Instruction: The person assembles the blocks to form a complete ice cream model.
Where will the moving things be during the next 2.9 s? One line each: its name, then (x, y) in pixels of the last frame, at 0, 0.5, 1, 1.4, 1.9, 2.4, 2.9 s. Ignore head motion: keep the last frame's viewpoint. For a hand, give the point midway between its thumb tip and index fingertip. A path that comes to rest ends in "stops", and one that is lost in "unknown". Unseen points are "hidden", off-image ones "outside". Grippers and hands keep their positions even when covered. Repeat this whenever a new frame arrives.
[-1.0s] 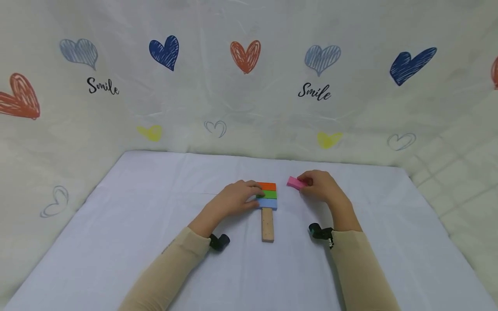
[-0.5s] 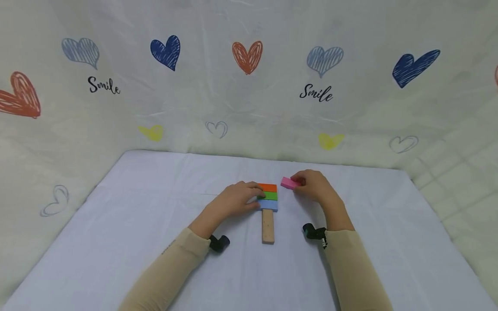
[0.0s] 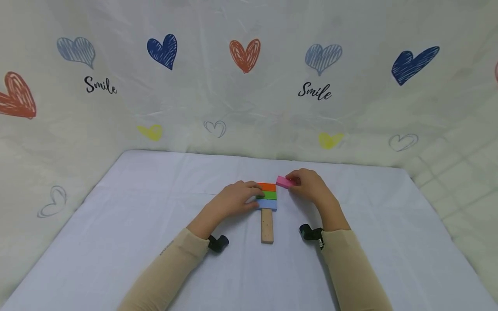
pink block: (285, 182) (282, 182) (278, 181) (276, 180) (273, 180) (267, 179) (265, 179)
right hand: (296, 183) (292, 183) (290, 182) (288, 181) (285, 181) (280, 184) (278, 184)

